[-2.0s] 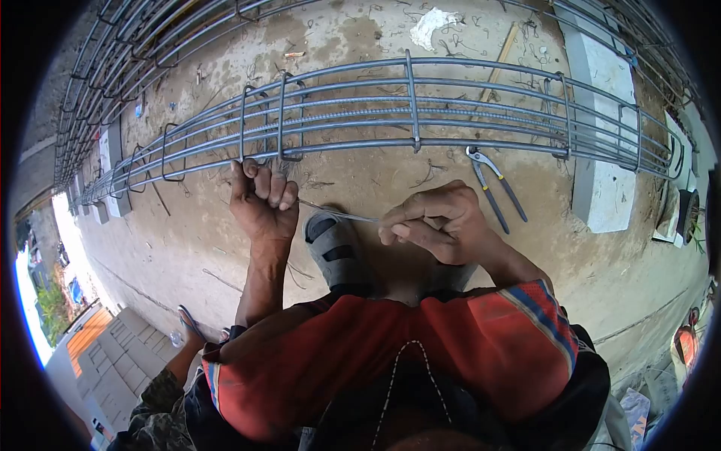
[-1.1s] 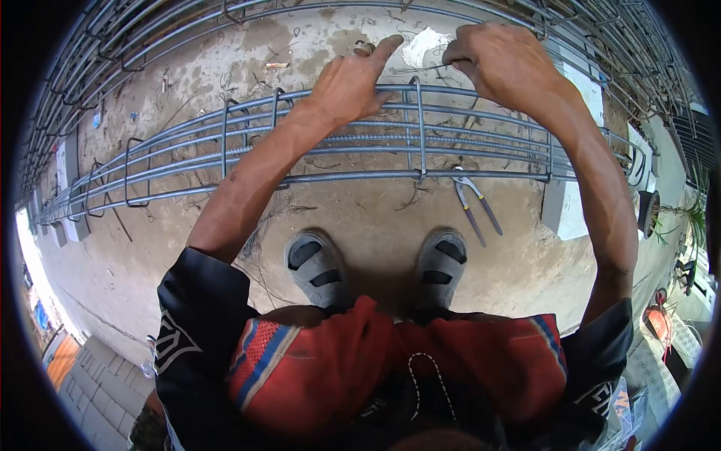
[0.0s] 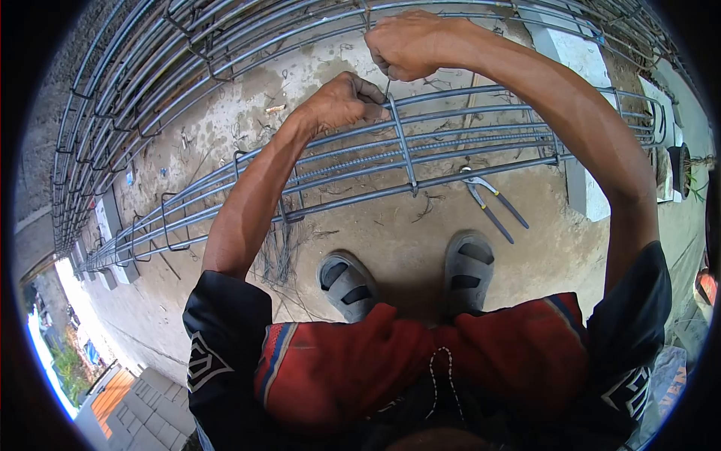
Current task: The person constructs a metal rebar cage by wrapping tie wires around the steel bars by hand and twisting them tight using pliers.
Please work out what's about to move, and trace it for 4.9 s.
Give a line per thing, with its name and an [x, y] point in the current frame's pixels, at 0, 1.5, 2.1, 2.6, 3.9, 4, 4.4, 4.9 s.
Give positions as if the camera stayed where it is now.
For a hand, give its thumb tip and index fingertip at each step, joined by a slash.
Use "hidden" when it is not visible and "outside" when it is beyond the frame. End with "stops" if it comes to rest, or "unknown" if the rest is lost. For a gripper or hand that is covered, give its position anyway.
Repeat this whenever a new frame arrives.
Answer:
thin steel tie wire: [386, 88] [393, 103] [400, 96] [405, 102] [399, 93] [398, 84] [400, 85] [406, 77]
left hand: [382, 118]/[377, 106] [390, 106]/[390, 118] [399, 100]/[383, 111] [403, 97]/[396, 97] stops
right hand: [402, 68]/[400, 63] [420, 119]/[417, 114] [438, 106]/[427, 96] [427, 115]/[410, 107] [406, 83]/[408, 79] [402, 92]/[404, 81] [402, 122]/[402, 115] [413, 122]/[407, 110]

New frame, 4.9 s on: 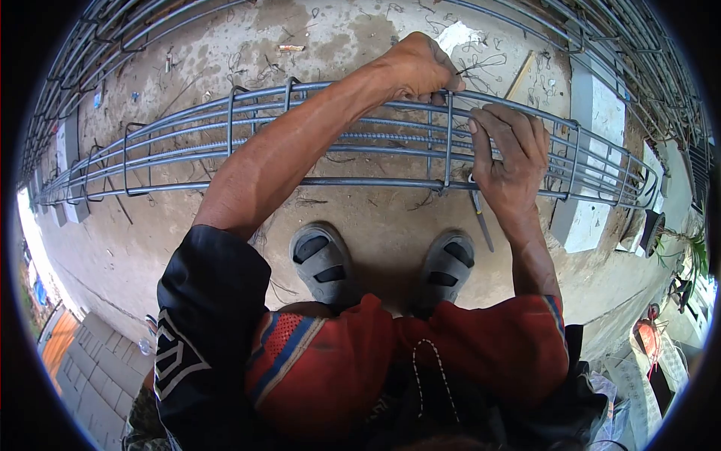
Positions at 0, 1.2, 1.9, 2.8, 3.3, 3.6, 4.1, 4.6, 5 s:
pincer pliers with blue and yellow handles: [480, 214] [480, 214] [480, 214] [484, 207] [484, 193] [499, 235] [554, 131] [543, 87] [529, 78]
thin steel tie wire: [471, 70] [468, 70] [459, 82] [451, 77] [454, 87] stops
left hand: [461, 89]/[450, 86] [456, 85]/[449, 82] [436, 102]/[454, 85] [455, 105]/[446, 84] [505, 86]/[480, 81] [485, 240]/[454, 234] [505, 82]/[528, 113] [478, 53]/[516, 79] [465, 48]/[509, 74]
right hand: [477, 125]/[478, 111] [440, 108]/[446, 93] [471, 88]/[471, 97] [489, 233]/[501, 208] [481, 230]/[500, 201] [497, 265]/[496, 246] [572, 141]/[560, 134] [543, 68]/[540, 72] [514, 52]/[523, 56]

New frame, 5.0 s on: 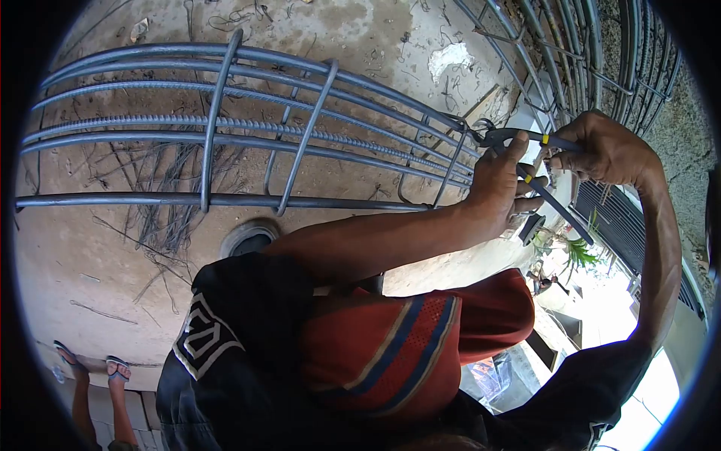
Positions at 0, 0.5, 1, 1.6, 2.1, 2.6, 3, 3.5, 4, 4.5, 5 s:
pincer pliers with blue and yellow handles: [534, 156] [533, 150] [532, 150] [530, 162] [515, 190] [501, 201] [525, 154] [534, 149] [554, 158] [549, 190] [513, 181]
left hand: [520, 127]/[526, 150] [524, 122]/[530, 139] [524, 115]/[521, 135] [536, 164]/[530, 182] [427, 125]/[431, 121] [432, 121]/[443, 121] [427, 117]/[437, 116] [468, 143]/[477, 122] [546, 169]/[550, 142] [519, 149]/[539, 114] [448, 123]/[450, 119]
right hand: [557, 161]/[553, 157] [573, 191]/[561, 161] [584, 172]/[554, 158] [567, 178]/[542, 193] [532, 222]/[518, 242] [508, 250]/[488, 251] [569, 191]/[568, 182] [575, 175]/[577, 172] [568, 212]/[585, 181] [553, 186]/[528, 230] [532, 212]/[507, 239]

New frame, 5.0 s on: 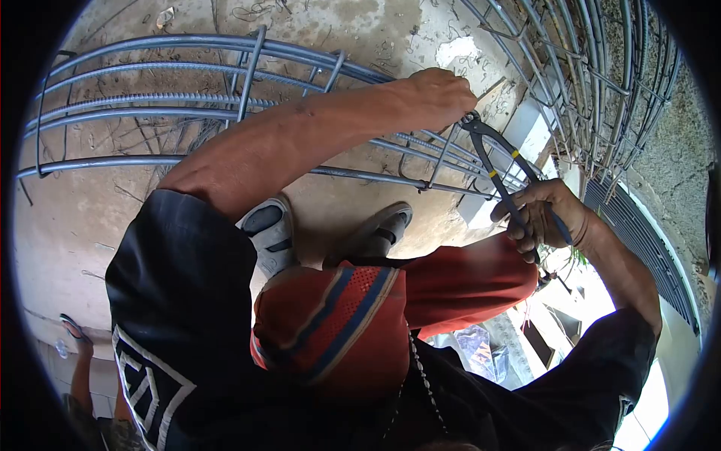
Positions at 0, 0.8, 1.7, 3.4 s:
pincer pliers with blue and yellow handles: [505, 165] [516, 133] [558, 157] hidden
left hand: [448, 109]/[451, 106] [430, 119]/[461, 89] [530, 162]/[527, 136] unknown
right hand: [522, 194]/[498, 218] [559, 164]/[563, 156] [618, 221]/[622, 152] unknown

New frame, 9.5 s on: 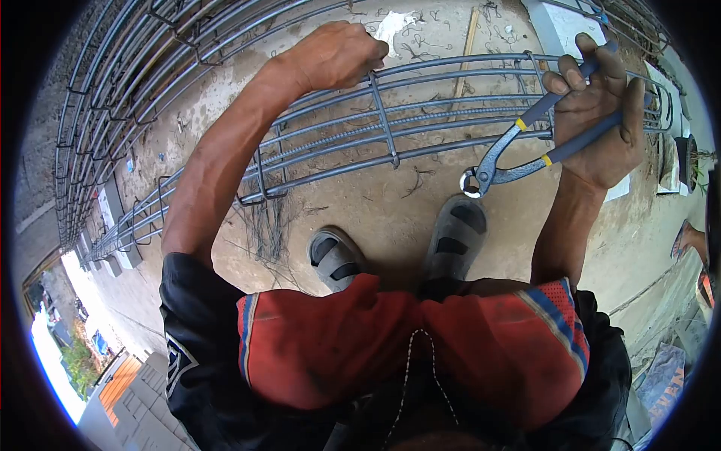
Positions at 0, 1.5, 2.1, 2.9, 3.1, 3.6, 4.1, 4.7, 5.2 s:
pincer pliers with blue and yellow handles: [534, 142] [316, 242] [322, 234] [337, 246] [350, 196] [353, 210] stops
thin steel tie wire: hidden hidden hidden hidden hidden hidden [266, 244] [267, 239] [253, 209]
rectangular steel stirrup: [259, 175] [259, 175] [222, 165] [187, 194] stops
rectangular steel stirrup: [281, 158] [281, 158] [281, 158] [238, 160] [233, 168] [227, 178] [227, 178] [226, 172] [222, 174]
left hand: [369, 60]/[366, 58] [207, 246]/[208, 244] [211, 174]/[210, 178] [232, 171]/[227, 136] [227, 170]/[216, 141] [273, 241]/[272, 225] [251, 263]/[249, 248] [241, 212]/[229, 198] [237, 212]/[227, 201]
right hand: [645, 93]/[603, 51] [265, 269]/[252, 271] [282, 255]/[283, 258] [271, 233]/[278, 235] [293, 211]/[303, 208] [293, 222]/[283, 211] [288, 243]/[282, 232] [302, 243]/[294, 233] [265, 207]/[256, 199]

